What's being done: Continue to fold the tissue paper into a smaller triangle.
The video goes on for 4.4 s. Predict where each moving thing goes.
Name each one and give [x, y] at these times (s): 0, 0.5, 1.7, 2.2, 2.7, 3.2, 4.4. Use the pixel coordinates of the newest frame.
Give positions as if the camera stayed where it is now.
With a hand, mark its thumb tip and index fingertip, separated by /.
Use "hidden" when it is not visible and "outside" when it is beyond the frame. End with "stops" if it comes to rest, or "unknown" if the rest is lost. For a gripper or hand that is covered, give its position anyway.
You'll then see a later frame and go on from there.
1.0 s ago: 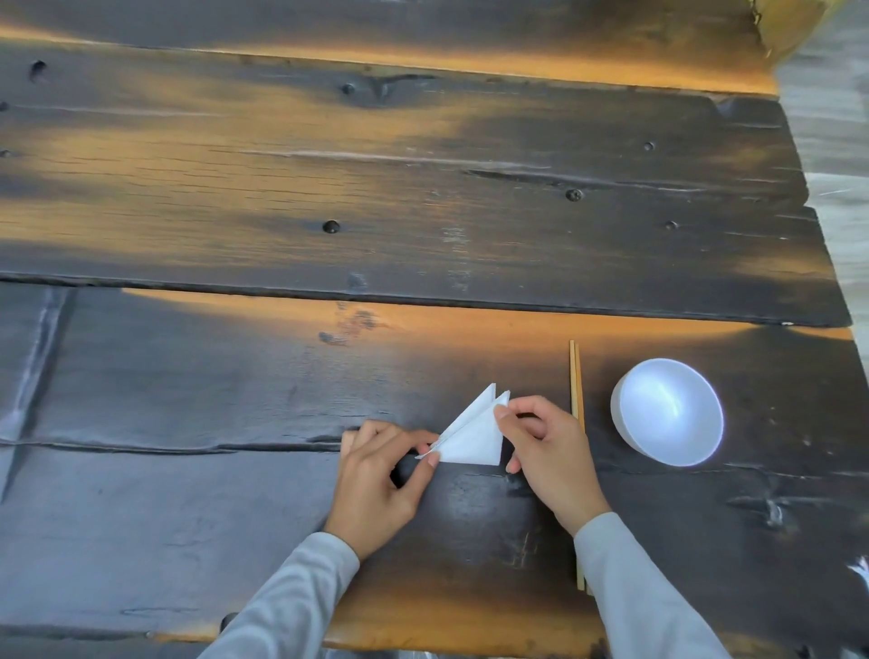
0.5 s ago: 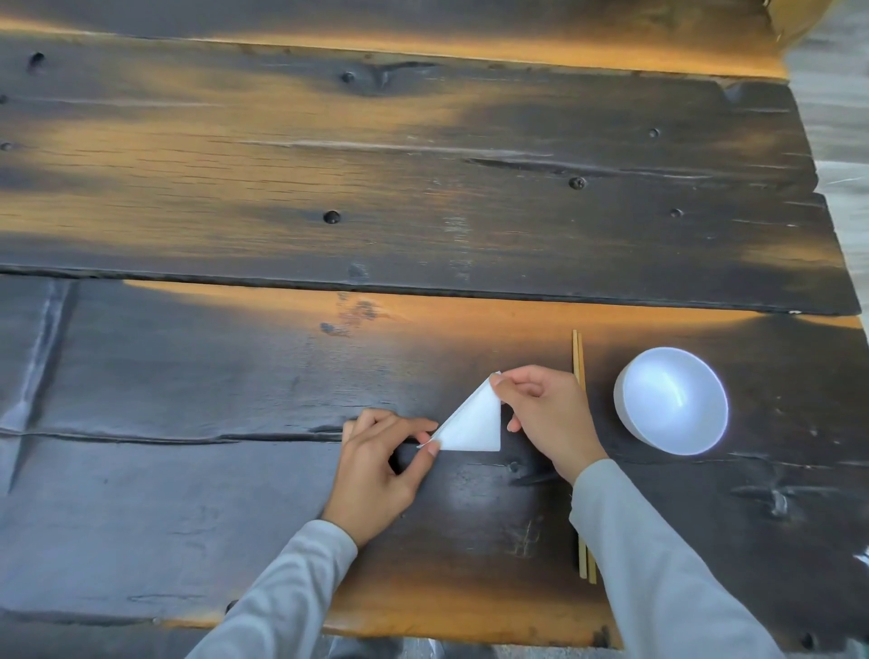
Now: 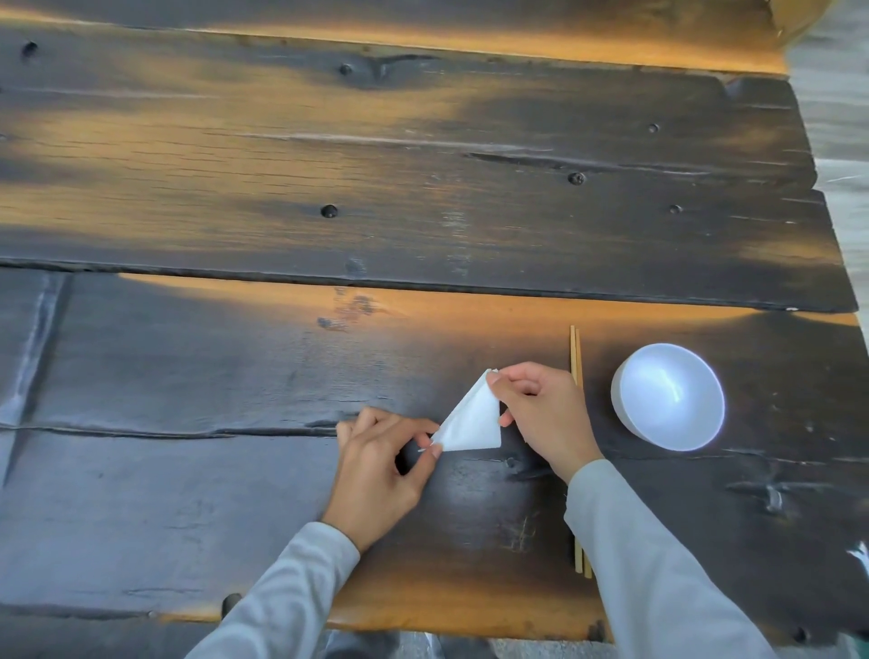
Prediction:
left hand: [440, 444]/[441, 433] [436, 448]/[431, 428] [425, 451]/[427, 437] [425, 453]/[427, 437] [424, 452]/[425, 438] [437, 445]/[414, 438] [446, 443]/[489, 371]
right hand: [494, 372]/[491, 382] [485, 373]/[488, 384] [480, 369]/[485, 380] [479, 369]/[486, 379] [477, 371]/[495, 381] [477, 371]/[493, 379] [468, 413]/[473, 389]

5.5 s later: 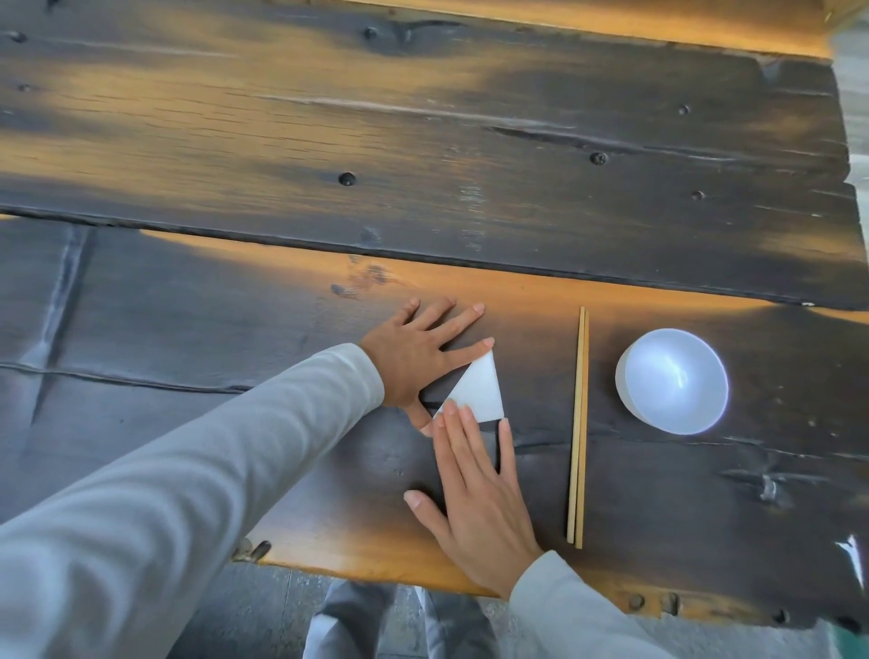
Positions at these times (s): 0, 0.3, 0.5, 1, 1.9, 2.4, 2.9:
white folded tissue paper: [477, 391] [476, 393] [476, 391] [470, 392] [473, 390] [479, 394] [520, 401]
left hand: [428, 426]/[489, 332] [423, 424]/[488, 333] [429, 430]/[487, 334] [428, 429]/[488, 333] [430, 430]/[489, 334] [435, 426]/[503, 336] [471, 425]/[553, 344]
right hand: [412, 485]/[440, 416] [404, 490]/[432, 421] [417, 478]/[454, 409] [431, 467]/[474, 400] [428, 472]/[470, 406] [435, 472]/[484, 411] [470, 473]/[518, 422]

